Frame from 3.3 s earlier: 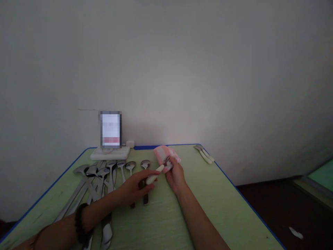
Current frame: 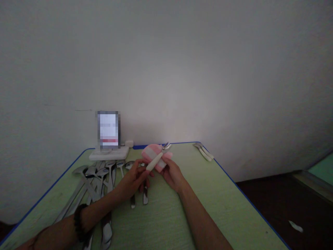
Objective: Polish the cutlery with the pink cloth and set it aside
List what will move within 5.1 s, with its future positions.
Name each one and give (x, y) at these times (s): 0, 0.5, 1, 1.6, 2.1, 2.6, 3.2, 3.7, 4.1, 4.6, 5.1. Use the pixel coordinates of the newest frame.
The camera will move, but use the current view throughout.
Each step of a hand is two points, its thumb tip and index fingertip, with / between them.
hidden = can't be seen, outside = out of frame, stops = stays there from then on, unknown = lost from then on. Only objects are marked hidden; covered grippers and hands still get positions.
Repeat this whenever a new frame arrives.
left hand: (150, 170)/(149, 164) (150, 169)/(149, 172) (151, 171)/(149, 178) (152, 171)/(149, 180) (150, 169)/(146, 182) (150, 169)/(146, 181) (150, 170)/(146, 181) (151, 170)/(146, 179) (151, 173)/(145, 184) (152, 175)/(149, 181) (149, 170)/(147, 178)
right hand: (162, 156)/(158, 155) (159, 159)/(155, 156) (157, 160)/(152, 158) (155, 163)/(150, 163) (160, 158)/(155, 156) (159, 158)/(154, 156) (158, 158)/(154, 156) (159, 158)/(153, 158) (162, 155)/(156, 156) (160, 157)/(157, 157) (158, 159)/(154, 158)

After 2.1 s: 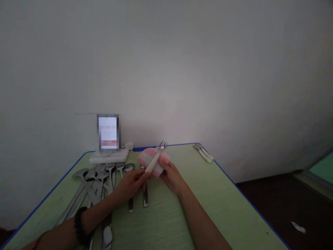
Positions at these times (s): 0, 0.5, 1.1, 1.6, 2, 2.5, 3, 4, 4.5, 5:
pink and white striped cloth: (154, 160) (153, 161) (152, 161) (151, 162) (154, 161) (154, 160) (153, 159) (159, 156) (160, 154) (155, 158)
right hand: (160, 160)/(155, 158) (158, 160)/(153, 159) (158, 161)/(153, 159) (158, 160)/(153, 160) (161, 157)/(156, 159) (160, 159)/(156, 159) (158, 161)/(154, 161) (160, 156)/(160, 151) (161, 154)/(160, 149) (156, 156)/(153, 154)

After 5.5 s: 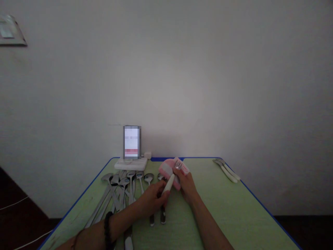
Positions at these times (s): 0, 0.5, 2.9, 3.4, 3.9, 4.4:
white-handled fork: (172, 178) (173, 178) (173, 172) stops
left hand: (170, 191)/(171, 192) (171, 191)/(167, 197) (168, 185)/(166, 196) (167, 187)/(168, 195) (168, 186)/(168, 194) (167, 184)/(167, 193)

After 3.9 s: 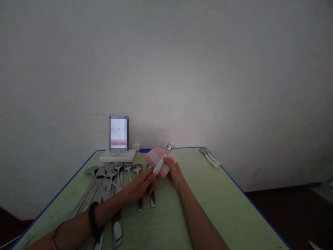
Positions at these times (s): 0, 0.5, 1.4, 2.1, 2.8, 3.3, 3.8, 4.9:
pink and white striped cloth: (161, 160) (162, 160) (161, 161) (158, 162) (164, 158) (168, 154) (159, 159) (162, 157)
white-handled fork: (163, 159) (164, 160) (163, 159) (163, 158) (164, 163) (161, 165) (157, 166) (157, 158)
left hand: (157, 173)/(157, 181) (156, 172)/(156, 180) (155, 170)/(153, 179) (155, 170)/(154, 182) (158, 174)/(155, 186) (157, 175)/(153, 183) (153, 170)/(148, 184) (150, 166)/(152, 156)
right hand: (164, 157)/(160, 155) (167, 154)/(160, 152) (166, 155)/(161, 154) (162, 159)/(157, 156) (167, 154)/(164, 154) (165, 158)/(167, 156) (162, 158)/(159, 154) (166, 158)/(162, 155)

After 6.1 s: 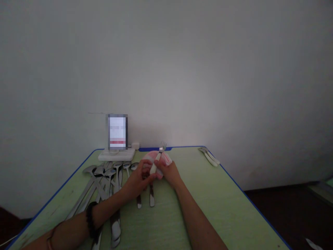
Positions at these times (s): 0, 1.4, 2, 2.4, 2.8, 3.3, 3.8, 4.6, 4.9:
left hand: (157, 174)/(152, 166) (156, 171)/(151, 182) (155, 168)/(154, 180) (155, 168)/(153, 178) (155, 167)/(153, 181) (156, 170)/(155, 183) (157, 172)/(154, 185) stops

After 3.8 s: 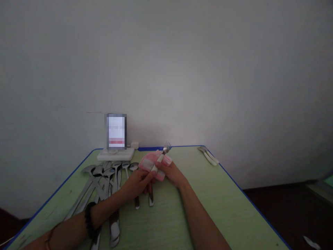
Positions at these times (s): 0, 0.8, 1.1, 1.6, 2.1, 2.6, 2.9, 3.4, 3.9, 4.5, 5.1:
pink and white striped cloth: (155, 163) (155, 162) (156, 162) (159, 158) (160, 158) (162, 157) (164, 156) (167, 153) (162, 154) (165, 155) (165, 156)
white-handled fork: (161, 158) (161, 158) (159, 160) (160, 161) (161, 163) (161, 162) (163, 163) (164, 164) (160, 165) stops
left hand: (156, 171)/(154, 184) (156, 171)/(153, 182) (156, 172)/(152, 185) (156, 172)/(153, 182) (157, 174)/(151, 185) (157, 174)/(151, 185) (156, 173)/(151, 185) (154, 170)/(153, 177) (156, 178)/(153, 182) (155, 176)/(156, 177) (154, 176)/(157, 172)
right hand: (156, 162)/(153, 156) (157, 162)/(154, 156) (157, 161)/(155, 155) (160, 158)/(159, 154) (161, 158)/(160, 154) (165, 153)/(162, 152) (166, 153)/(163, 150) (170, 151)/(167, 150) (165, 155)/(163, 152) stops

